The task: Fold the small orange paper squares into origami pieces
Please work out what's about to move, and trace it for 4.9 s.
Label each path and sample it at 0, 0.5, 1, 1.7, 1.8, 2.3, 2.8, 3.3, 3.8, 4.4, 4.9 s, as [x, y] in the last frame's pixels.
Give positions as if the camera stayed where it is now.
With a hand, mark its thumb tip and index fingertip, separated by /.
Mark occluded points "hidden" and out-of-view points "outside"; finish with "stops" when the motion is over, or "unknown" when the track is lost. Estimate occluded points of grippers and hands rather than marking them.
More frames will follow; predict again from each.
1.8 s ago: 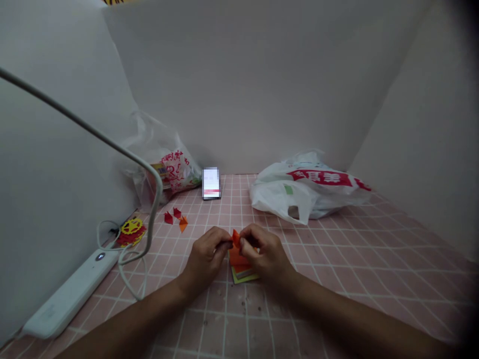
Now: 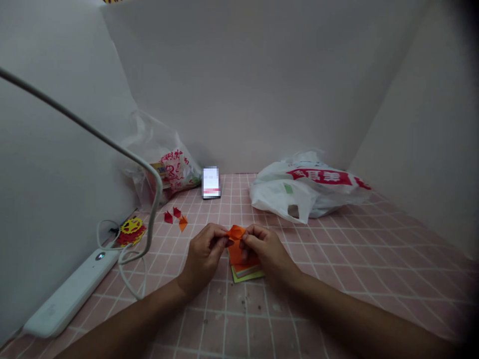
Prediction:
orange origami paper: [235, 234] [235, 238] [236, 244] [236, 247] [236, 247] [237, 250] [236, 249] [235, 249] [236, 247] [235, 249] [234, 253]
left hand: [225, 238]/[229, 239] [227, 238]/[228, 238] [227, 240]/[229, 241] [235, 241]/[230, 239] stops
right hand: [242, 237]/[245, 242] [239, 244]/[241, 247] [240, 245]/[247, 252] [234, 241]/[241, 247] [234, 242]/[240, 246] [235, 241]/[241, 248] [235, 242]/[241, 248] [234, 242]/[239, 250] [235, 236]/[240, 246] [235, 236]/[240, 249] [230, 243]/[238, 249]

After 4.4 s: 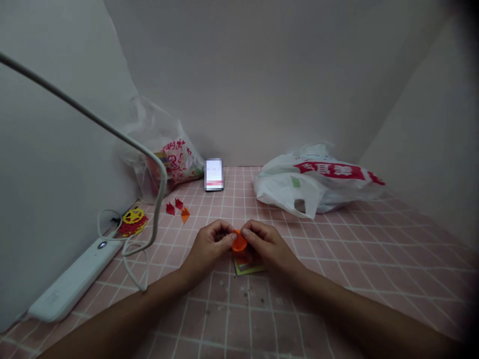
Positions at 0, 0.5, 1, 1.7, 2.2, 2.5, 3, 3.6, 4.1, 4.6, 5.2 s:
right hand: [239, 229]/[244, 242] [234, 236]/[241, 242] [238, 240]/[242, 243] [238, 242]/[237, 246] [245, 238]/[236, 243] [243, 236]/[239, 239] [241, 237]/[243, 244] [239, 236]/[243, 244] [239, 235]/[243, 244] [239, 236]/[244, 246] [239, 240]/[244, 246]

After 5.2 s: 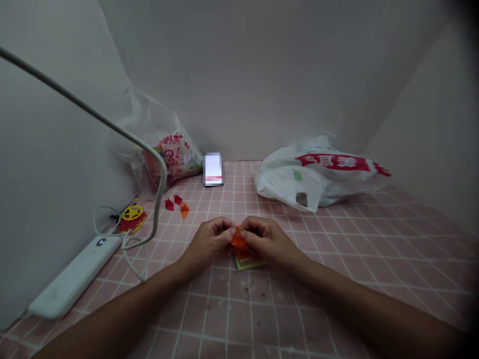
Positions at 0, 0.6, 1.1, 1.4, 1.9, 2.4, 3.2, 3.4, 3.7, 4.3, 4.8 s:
left hand: [240, 230]/[237, 234] [240, 232]/[235, 233] [240, 234]/[237, 235] [243, 234]/[240, 237] [245, 240]/[241, 241] [242, 231]/[237, 234] stops

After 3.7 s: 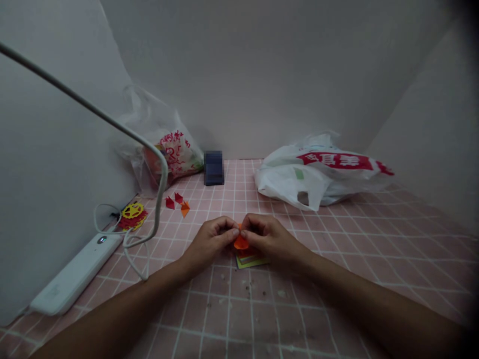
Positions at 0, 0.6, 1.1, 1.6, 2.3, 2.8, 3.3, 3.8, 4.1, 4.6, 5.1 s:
orange origami paper: [240, 240] [239, 242] [240, 242] [238, 241] [240, 238] [241, 241] [237, 229] [242, 228] [239, 235] [241, 240] [240, 238]
left hand: [242, 231]/[239, 235] [239, 228]/[237, 237] [240, 229]/[238, 236] [238, 228]/[237, 236] [243, 232]/[237, 233] [243, 234]/[238, 235] [229, 227]/[227, 226] [235, 231]/[237, 229] [236, 223]/[239, 226] [244, 229]/[243, 231] [240, 223]/[240, 233]
right hand: [239, 233]/[243, 239] [238, 236]/[241, 241] [239, 235]/[243, 240] [236, 236]/[241, 239] [238, 231]/[244, 237] [237, 226]/[248, 241] [233, 234]/[242, 238] [246, 227]/[249, 232] stops

